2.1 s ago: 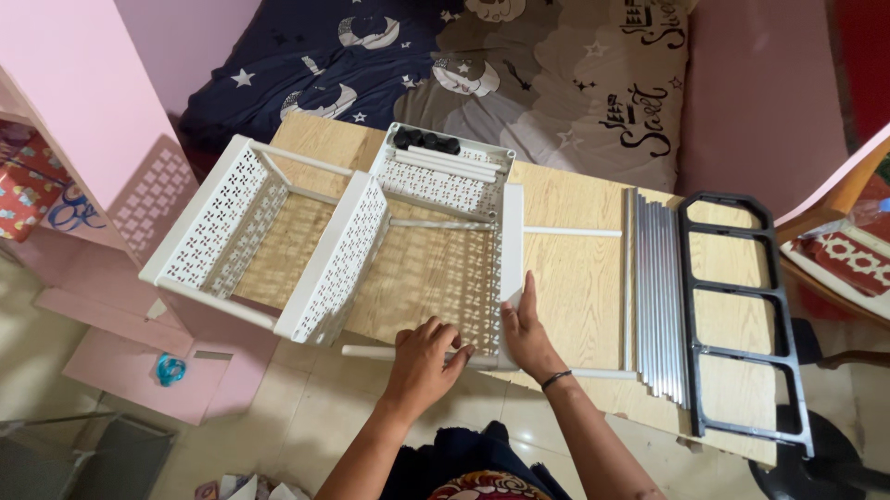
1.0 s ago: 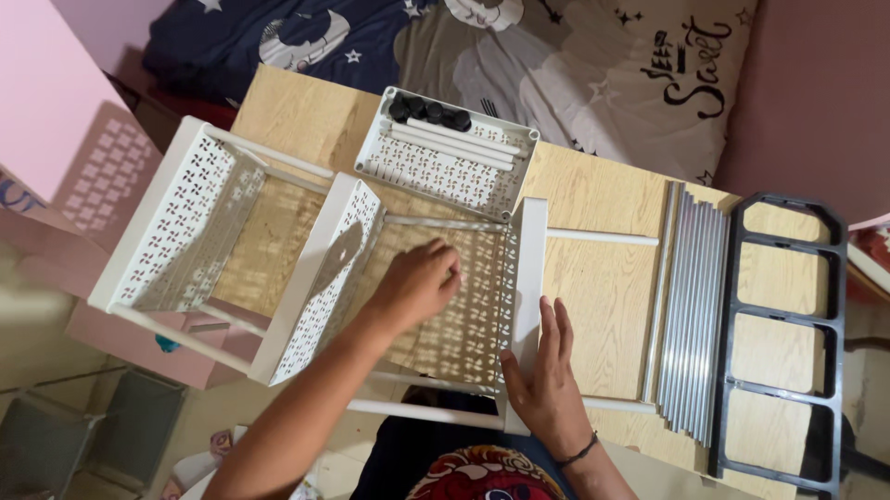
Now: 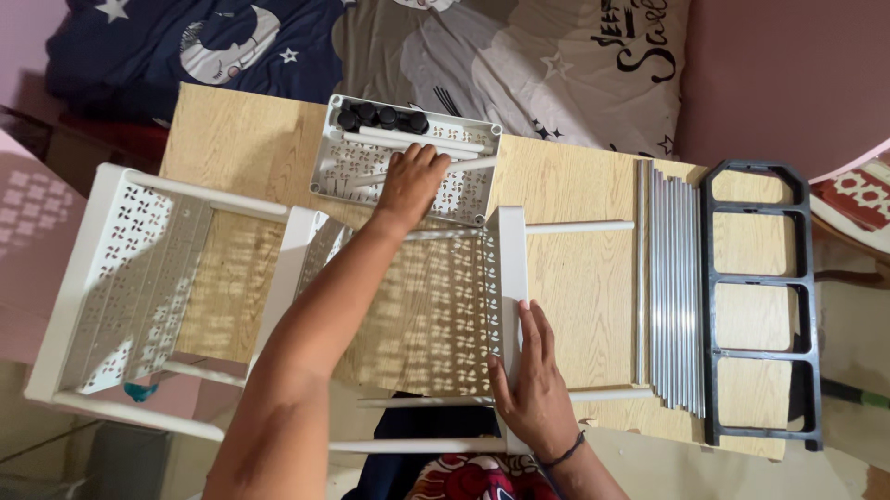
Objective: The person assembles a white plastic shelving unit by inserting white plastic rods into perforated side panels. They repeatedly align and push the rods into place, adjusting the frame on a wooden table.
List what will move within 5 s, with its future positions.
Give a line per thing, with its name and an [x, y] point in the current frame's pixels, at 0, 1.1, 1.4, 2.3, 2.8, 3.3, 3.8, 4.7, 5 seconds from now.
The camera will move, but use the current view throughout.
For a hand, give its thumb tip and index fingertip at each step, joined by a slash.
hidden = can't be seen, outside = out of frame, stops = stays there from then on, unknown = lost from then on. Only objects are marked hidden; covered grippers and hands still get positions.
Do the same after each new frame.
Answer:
white plastic rod: [423, 172] outside [588, 470] [638, 449] [637, 448] [640, 449] [637, 448] [636, 450] [633, 440]
left hand: [438, 171]/[445, 164] outside/[542, 483] [572, 499]/[567, 470] [485, 440]/[472, 421] [490, 436]/[470, 424] [497, 440]/[469, 432] [496, 440]/[479, 425] [497, 450]/[485, 426] [494, 431]/[473, 420]
right hand: [495, 356]/[528, 302] outside/[646, 492] [612, 485]/[601, 476] [598, 448]/[593, 423] [577, 447]/[588, 435] [573, 449]/[588, 435] [551, 435]/[567, 443] [549, 439]/[561, 439] [544, 440]/[552, 424]

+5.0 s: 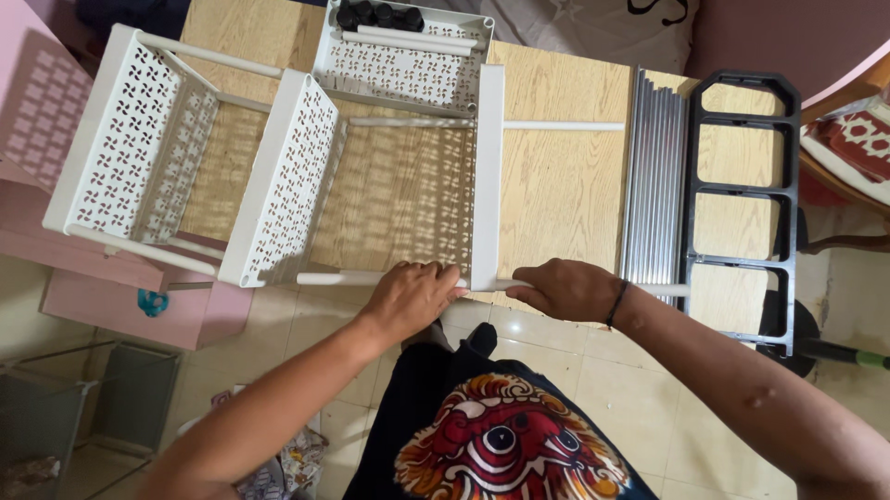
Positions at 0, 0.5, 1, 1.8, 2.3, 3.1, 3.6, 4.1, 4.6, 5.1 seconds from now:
left hand: [465, 290]/[446, 282] [465, 288]/[445, 282] [425, 289]/[404, 279] [426, 289]/[404, 277] [426, 289]/[405, 281] [434, 289]/[424, 272] [442, 282]/[417, 283] [443, 288]/[431, 269] [445, 280]/[420, 278] [446, 281]/[422, 275]
right hand: [510, 294]/[522, 290] [509, 298]/[523, 286] [511, 289]/[536, 304] [513, 290]/[524, 294] [510, 289]/[531, 295] [509, 283]/[516, 285] [504, 291]/[528, 282] [509, 279]/[513, 282] [510, 286]/[529, 280] [512, 282]/[523, 281]

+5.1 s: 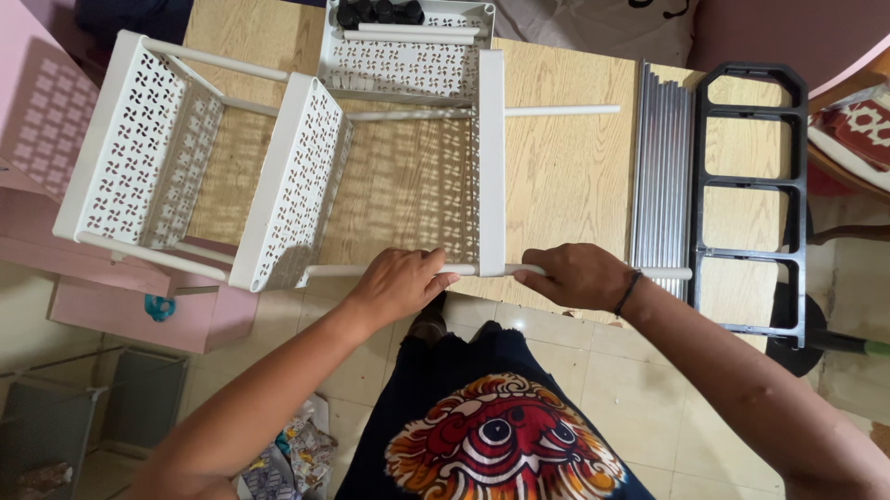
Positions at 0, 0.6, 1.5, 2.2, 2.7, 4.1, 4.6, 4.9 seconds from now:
left hand: [455, 276]/[431, 271] [458, 275]/[433, 273] [462, 280]/[452, 267] [471, 278]/[444, 279] [468, 279]/[454, 268] [466, 282]/[440, 280] [469, 282]/[442, 280] [465, 287]/[456, 270]

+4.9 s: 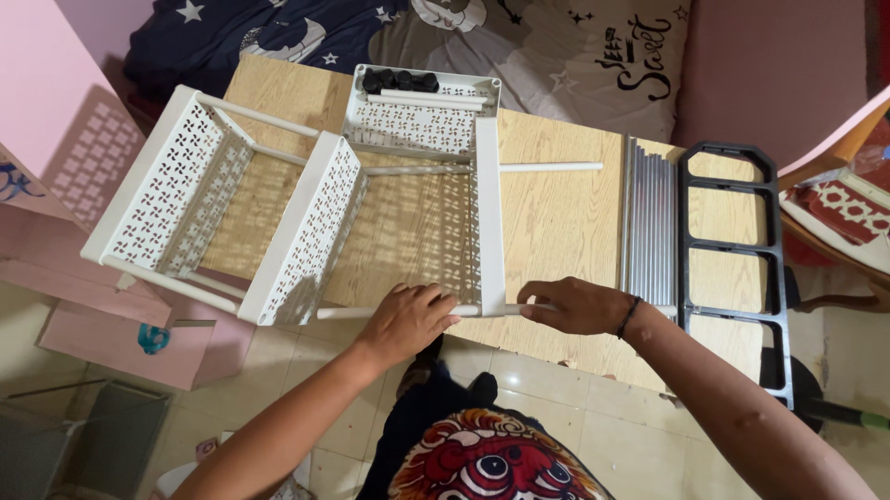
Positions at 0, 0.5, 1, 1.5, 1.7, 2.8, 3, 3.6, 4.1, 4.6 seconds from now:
white plastic rod: [590, 310] [588, 309] [588, 307] [593, 298] [588, 291] [590, 293] [589, 293] stops
left hand: [457, 319]/[449, 303] [456, 313]/[440, 310] [459, 311]/[441, 307] [459, 300]/[450, 287] [456, 291]/[447, 280] [455, 299]/[448, 287] [456, 297]/[445, 290] [454, 293]/[442, 284] [459, 284]/[448, 277] [460, 284]/[447, 275]
right hand: [523, 309]/[527, 310] [520, 316]/[540, 311] [519, 310]/[537, 307] [529, 300]/[529, 293] [525, 293]/[535, 293] [532, 288]/[544, 297] [527, 295]/[541, 297] [522, 295]/[535, 288] [508, 291]/[522, 280] [504, 289]/[525, 282]

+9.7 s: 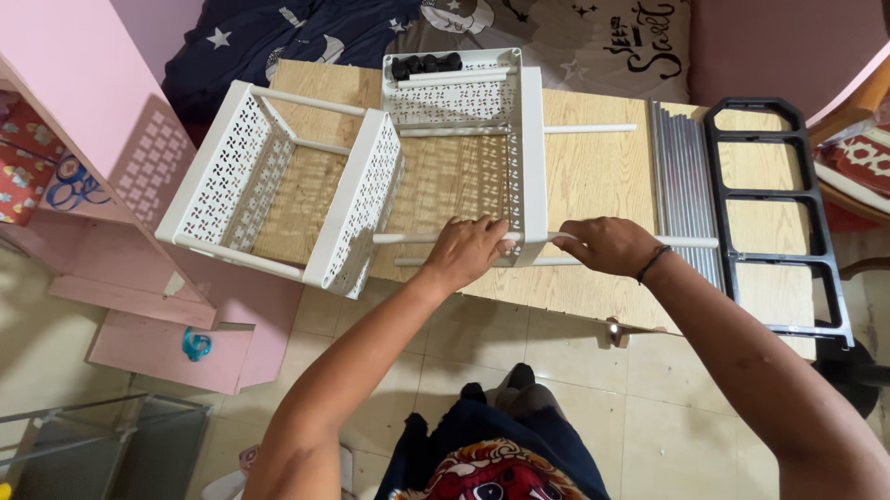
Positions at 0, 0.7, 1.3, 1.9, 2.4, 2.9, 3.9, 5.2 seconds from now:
white plastic rod: [633, 239] [632, 235] [632, 236] [630, 231] [629, 239] [622, 260] [628, 237] [609, 214]
white plastic rod: [452, 81] [452, 81] [452, 81] [452, 81] [452, 81] [452, 81] [452, 81] [462, 100]
left hand: [513, 240]/[498, 230] [513, 241]/[492, 239] [510, 240]/[495, 236] [513, 239]/[495, 236] [481, 245]/[480, 231] [470, 255]/[473, 230] [472, 219]/[469, 201] [466, 101]/[469, 95]
right hand: [557, 241]/[566, 239] [555, 242]/[573, 238] [558, 241]/[570, 236] [556, 242]/[560, 231] [559, 246]/[559, 230] [551, 257]/[551, 247] [536, 218]/[537, 189] [518, 151]/[505, 124]

